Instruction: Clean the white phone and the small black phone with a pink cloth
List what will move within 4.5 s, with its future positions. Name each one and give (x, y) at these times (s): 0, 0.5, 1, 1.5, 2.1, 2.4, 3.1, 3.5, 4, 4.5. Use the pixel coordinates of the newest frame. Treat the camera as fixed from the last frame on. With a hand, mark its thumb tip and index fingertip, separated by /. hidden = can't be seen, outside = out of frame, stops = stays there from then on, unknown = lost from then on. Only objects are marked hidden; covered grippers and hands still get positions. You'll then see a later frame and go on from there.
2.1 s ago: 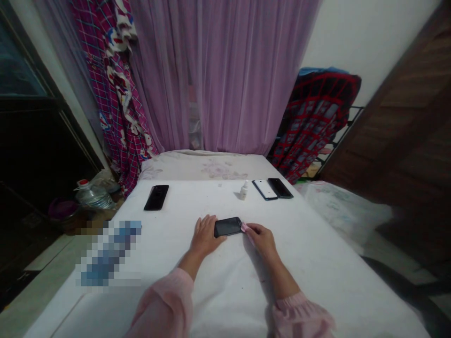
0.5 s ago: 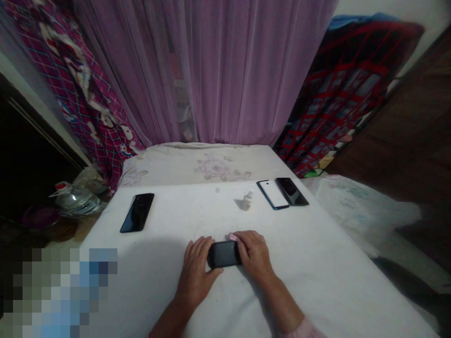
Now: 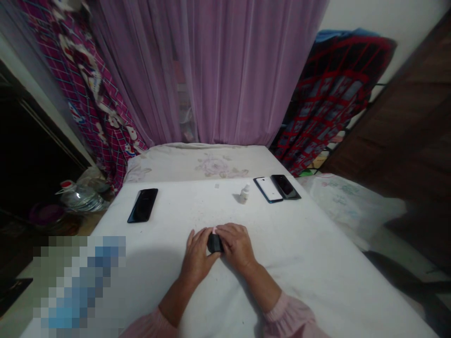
small black phone: (217, 242) (224, 239) (223, 236) (216, 244) (224, 241) (225, 239) (227, 237) (227, 238) stops
pink cloth: (214, 230) (218, 241) (210, 241) (209, 236) (236, 243) (238, 243) (235, 233) (234, 231) (232, 228) (230, 231)
right hand: (222, 237)/(213, 232) (223, 247)/(214, 243) (212, 248)/(207, 247) (211, 240)/(205, 240) (239, 247)/(231, 246) (241, 248)/(232, 245) (241, 235)/(232, 233) (239, 232)/(230, 231) (238, 230)/(230, 228) (235, 231)/(226, 229)

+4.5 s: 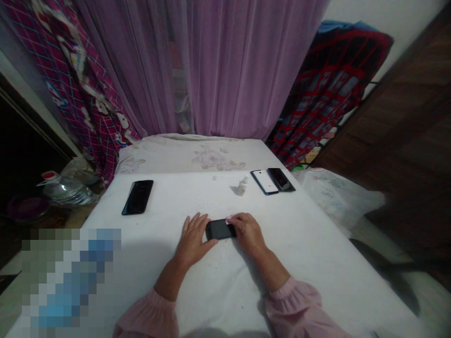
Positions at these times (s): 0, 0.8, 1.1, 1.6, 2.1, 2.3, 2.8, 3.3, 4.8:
pink cloth: (228, 222) (231, 222) (215, 222) (228, 221) (233, 223) (224, 223) (234, 222) (226, 228) (236, 231)
right hand: (233, 222)/(224, 220) (235, 223)/(227, 222) (218, 223)/(213, 222) (231, 221)/(224, 220) (237, 223)/(230, 222) (227, 225)/(221, 224) (238, 223)/(231, 223) (229, 232)/(221, 231) (239, 236)/(231, 234)

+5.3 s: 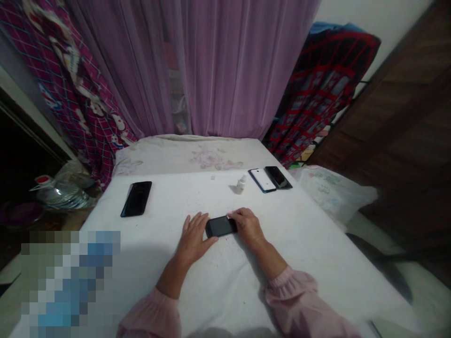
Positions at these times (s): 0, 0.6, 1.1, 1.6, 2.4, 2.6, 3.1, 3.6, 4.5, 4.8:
pink cloth: (229, 216) (229, 216) (228, 215) (230, 227) (228, 231) (225, 222) (227, 231) (225, 223) (227, 230) (223, 218)
right hand: (234, 217)/(226, 216) (234, 217)/(226, 216) (234, 219)/(225, 215) (237, 229)/(227, 226) (235, 231)/(224, 230) (232, 223)/(222, 222) (234, 232)/(224, 230) (231, 224)/(221, 222) (233, 231)/(222, 230) (228, 219)/(219, 218)

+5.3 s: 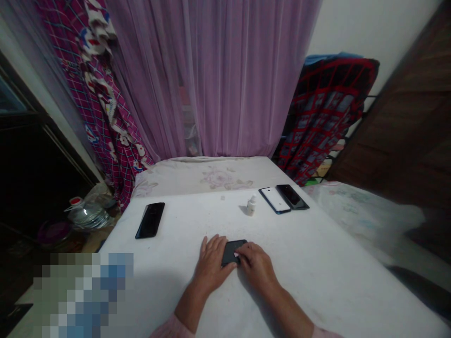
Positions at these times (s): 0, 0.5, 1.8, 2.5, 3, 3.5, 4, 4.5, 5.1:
pink cloth: (237, 254) (236, 250) (234, 243) (233, 246) (231, 245) (234, 257) (243, 249) (244, 240) (244, 242)
left hand: (232, 263)/(228, 241) (232, 264)/(228, 241) (232, 263)/(229, 240) (232, 263)/(230, 240) (231, 263)/(229, 240) (233, 263)/(229, 240) (222, 253)/(217, 232) (234, 265)/(223, 242) (228, 262)/(222, 242)
right hand: (243, 257)/(233, 255) (243, 253)/(234, 250) (240, 244)/(231, 244) (240, 245)/(231, 246) (236, 244)/(228, 244) (241, 255)/(232, 256) (249, 252)/(240, 250) (249, 240)/(242, 239) (248, 245)/(240, 243)

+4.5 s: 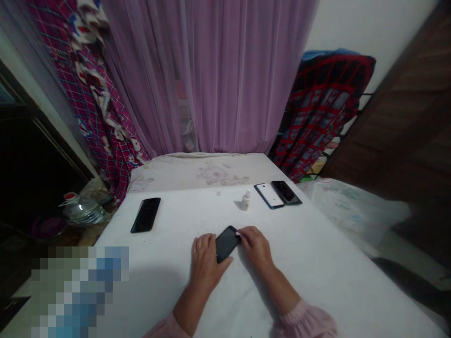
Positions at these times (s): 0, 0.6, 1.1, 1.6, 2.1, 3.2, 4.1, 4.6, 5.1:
small black phone: (226, 243) (226, 243) (225, 243) (226, 242) (227, 243) (219, 244) (218, 242) (219, 237) (223, 236)
pink cloth: (238, 234) (237, 235) (231, 227) (234, 229) (240, 240) (220, 231) (219, 233) (220, 237) (233, 232)
left hand: (228, 257)/(217, 236) (222, 255)/(217, 236) (222, 255)/(217, 234) (222, 255)/(219, 234) (222, 255)/(219, 234) (219, 253)/(216, 232) (218, 249)/(215, 229) stops
right hand: (242, 234)/(236, 233) (242, 238)/(234, 236) (235, 228)/(229, 227) (238, 230)/(230, 229) (244, 240)/(236, 238) (225, 233)/(219, 232) (223, 235)/(216, 232) (225, 239)/(217, 235) (238, 235)/(230, 231)

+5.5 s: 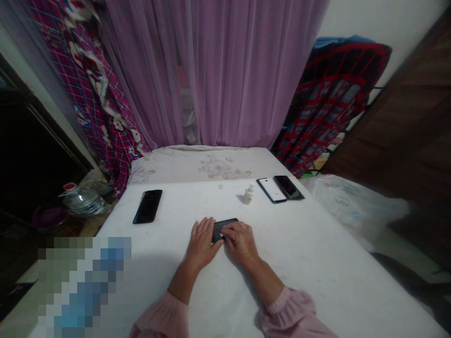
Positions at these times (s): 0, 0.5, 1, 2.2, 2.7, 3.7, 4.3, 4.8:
pink cloth: (223, 235) (227, 234) (230, 233) (225, 220) (232, 218) (231, 218) (233, 218) (238, 228)
right hand: (228, 235)/(219, 232) (230, 232)/(222, 230) (238, 232)/(233, 226) (228, 222)/(224, 220) (238, 219)/(233, 217) (236, 220)/(230, 218) (236, 218)/(230, 216) (242, 233)/(235, 231)

